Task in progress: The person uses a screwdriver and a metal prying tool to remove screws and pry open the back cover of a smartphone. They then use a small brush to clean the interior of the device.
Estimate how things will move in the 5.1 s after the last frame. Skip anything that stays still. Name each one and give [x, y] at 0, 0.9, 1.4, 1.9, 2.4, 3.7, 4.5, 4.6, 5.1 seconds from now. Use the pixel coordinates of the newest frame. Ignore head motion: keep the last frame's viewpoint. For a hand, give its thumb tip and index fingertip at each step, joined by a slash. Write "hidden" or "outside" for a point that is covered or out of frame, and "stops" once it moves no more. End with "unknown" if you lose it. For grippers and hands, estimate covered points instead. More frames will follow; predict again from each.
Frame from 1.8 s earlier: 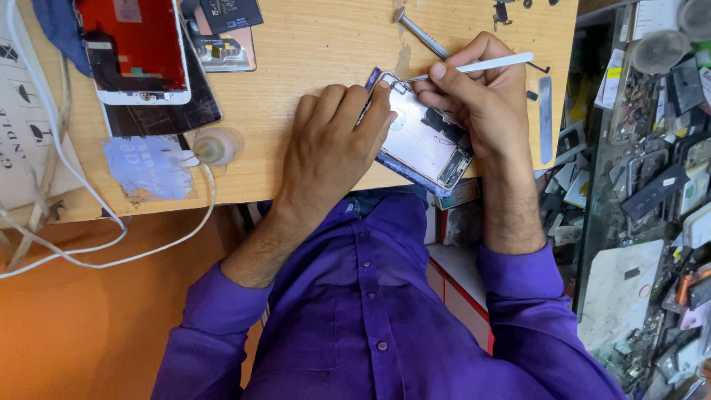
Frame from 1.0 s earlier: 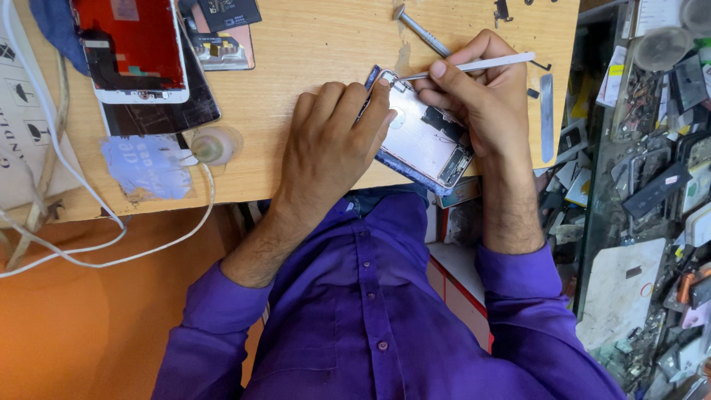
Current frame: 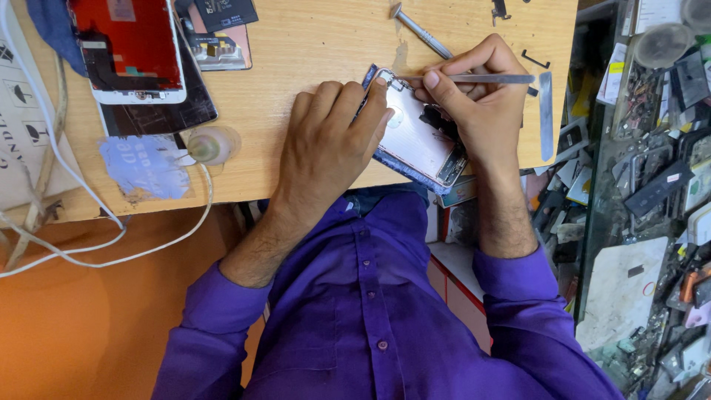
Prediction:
metal tweezers: [473, 79] [545, 69] [534, 43] [549, 43] [566, 44] stops
left hand: [391, 116]/[379, 83] [387, 118]/[376, 83] [383, 114]/[378, 78] [381, 115]/[380, 76] [377, 111]/[378, 75] [381, 105]/[381, 69] [381, 104]/[379, 72] [383, 109]/[378, 75] [398, 138]/[381, 82]
right hand: [433, 71]/[454, 69] [523, 50]/[531, 47] [538, 53]/[544, 38] [507, 38]/[511, 32] outside [418, 90]/[398, 56] [529, 106]/[521, 101] [525, 112]/[520, 109] [511, 122]/[504, 115]

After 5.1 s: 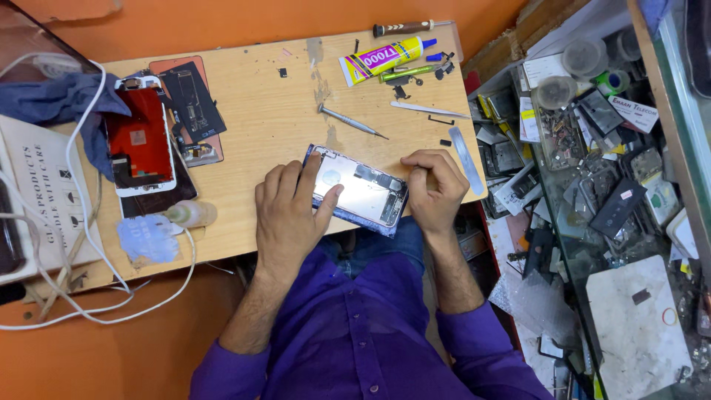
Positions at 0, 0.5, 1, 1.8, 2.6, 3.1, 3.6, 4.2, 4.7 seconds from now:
brown screwdriver: [404, 28] [404, 28] [404, 28] [395, 31] [353, 100] [348, 107] [341, 116] stops
small black phone part: hidden [440, 162] [444, 140] hidden hidden hidden hidden hidden hidden
right hand: [421, 164]/[410, 160] [457, 165]/[451, 166] [441, 150]/[448, 146] [411, 31]/[412, 25] [343, 132]/[385, 66] [343, 138]/[370, 78] [340, 143]/[354, 92] [339, 143]/[354, 98] [338, 144]/[354, 100]

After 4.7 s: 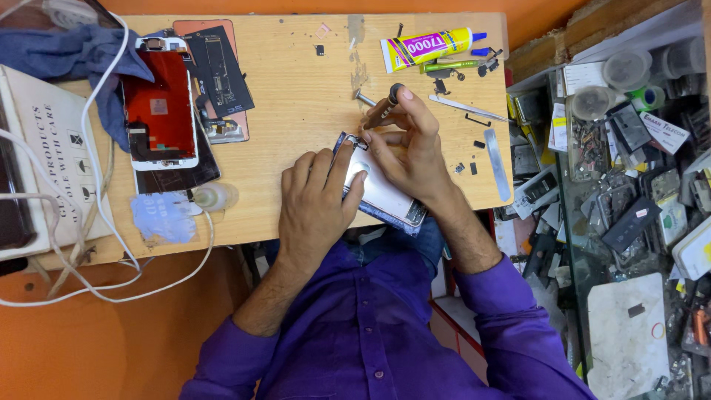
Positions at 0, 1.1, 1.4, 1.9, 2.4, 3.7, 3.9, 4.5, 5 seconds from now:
open smartphone housing on blue backing: [380, 184] [379, 183] [378, 184] [378, 182] [379, 182] [387, 197] [380, 198] [390, 194] [390, 182]
brown screwdriver: [382, 110] [376, 116] [376, 113] [376, 108] [375, 114] [376, 128] [376, 128] [378, 127] [381, 108]
left hand: [364, 178]/[347, 142] [361, 176]/[345, 140] [362, 175]/[346, 142] [360, 175]/[345, 143] [361, 174]/[345, 140] [367, 183]/[359, 155] [358, 182]/[349, 155] [369, 184]/[357, 150] [369, 175]/[353, 141]
right hand: [370, 136]/[403, 93] [364, 130]/[386, 97] [362, 131]/[383, 97] [361, 128]/[394, 90] [354, 132]/[383, 94] [364, 140]/[390, 112] [360, 148]/[380, 110] [361, 144]/[378, 105] [371, 134]/[395, 91]

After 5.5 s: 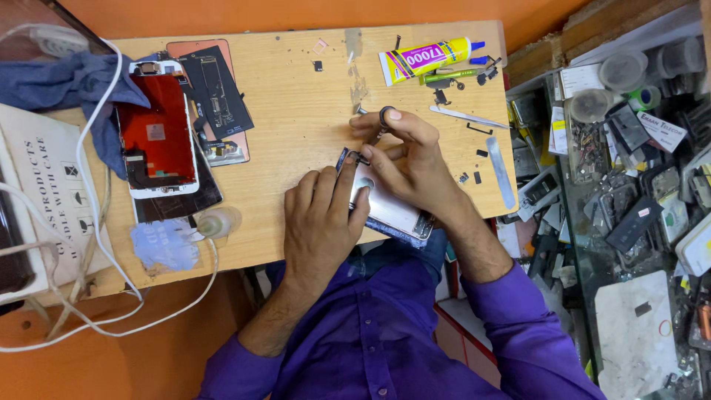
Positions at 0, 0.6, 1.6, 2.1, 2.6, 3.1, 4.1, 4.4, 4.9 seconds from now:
brown screwdriver: [378, 131] [403, 115] [515, 79] [419, 110] stops
flat metal prying blade: [501, 172] [501, 172] [501, 172] [498, 169] [496, 166] [552, 179] [463, 98] [441, 111] [445, 118]
left hand: [367, 190]/[350, 157] [366, 194]/[349, 162] [370, 194]/[344, 164] [366, 196]/[342, 167] [363, 193]/[343, 166] [365, 193]/[344, 168] [366, 193]/[342, 168] [363, 192]/[339, 164] [358, 194]/[339, 171]
right hand: [367, 150]/[394, 117] [376, 142]/[430, 100] [481, 91]/[550, 65] [437, 124]/[435, 102] [505, 168]/[518, 155] [556, 181]/[550, 164] [469, 113]/[471, 86] [461, 113]/[463, 85] [407, 236]/[420, 199]

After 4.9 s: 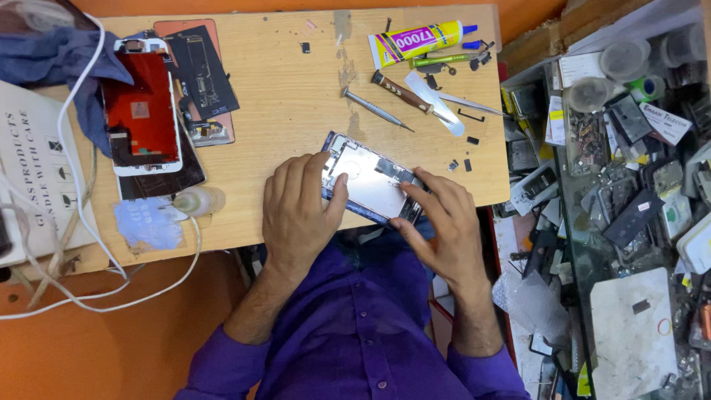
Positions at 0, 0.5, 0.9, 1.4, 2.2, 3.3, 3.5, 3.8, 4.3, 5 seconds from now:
open smartphone housing on blue backing: [372, 182] [367, 196] [370, 202] [369, 201] [373, 197] [366, 197] stops
tiny metal phone component: [453, 166] [453, 166] [457, 166] [461, 183] [435, 184] [367, 154] [365, 154] [365, 155] hidden hidden
left hand: [343, 178]/[324, 154] [345, 176]/[337, 148] [355, 179]/[345, 143] [355, 180]/[341, 144] [349, 188]/[338, 151] [351, 191]/[342, 160] [350, 190]/[342, 159] [351, 190]/[342, 158] [368, 202]/[351, 153] [367, 198]/[353, 151]
right hand: [393, 222]/[407, 185] [394, 247]/[407, 214] [465, 172]/[466, 162] [463, 199]/[471, 184] [438, 192]/[449, 177] [369, 158]/[367, 151] [366, 162]/[364, 152] [367, 163]/[366, 153] [367, 168]/[365, 155] [374, 170]/[368, 156]

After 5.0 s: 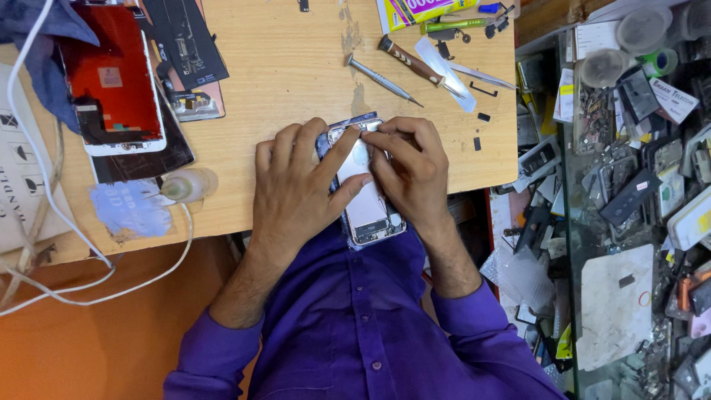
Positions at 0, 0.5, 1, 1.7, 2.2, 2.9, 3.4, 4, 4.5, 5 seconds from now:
right hand: [374, 149]/[369, 133] [368, 141]/[368, 127] [370, 128]/[373, 119] [370, 143]/[369, 130] [372, 145]/[372, 133] [375, 149]/[370, 135] [373, 146]/[371, 133] [363, 143]/[367, 130] stops

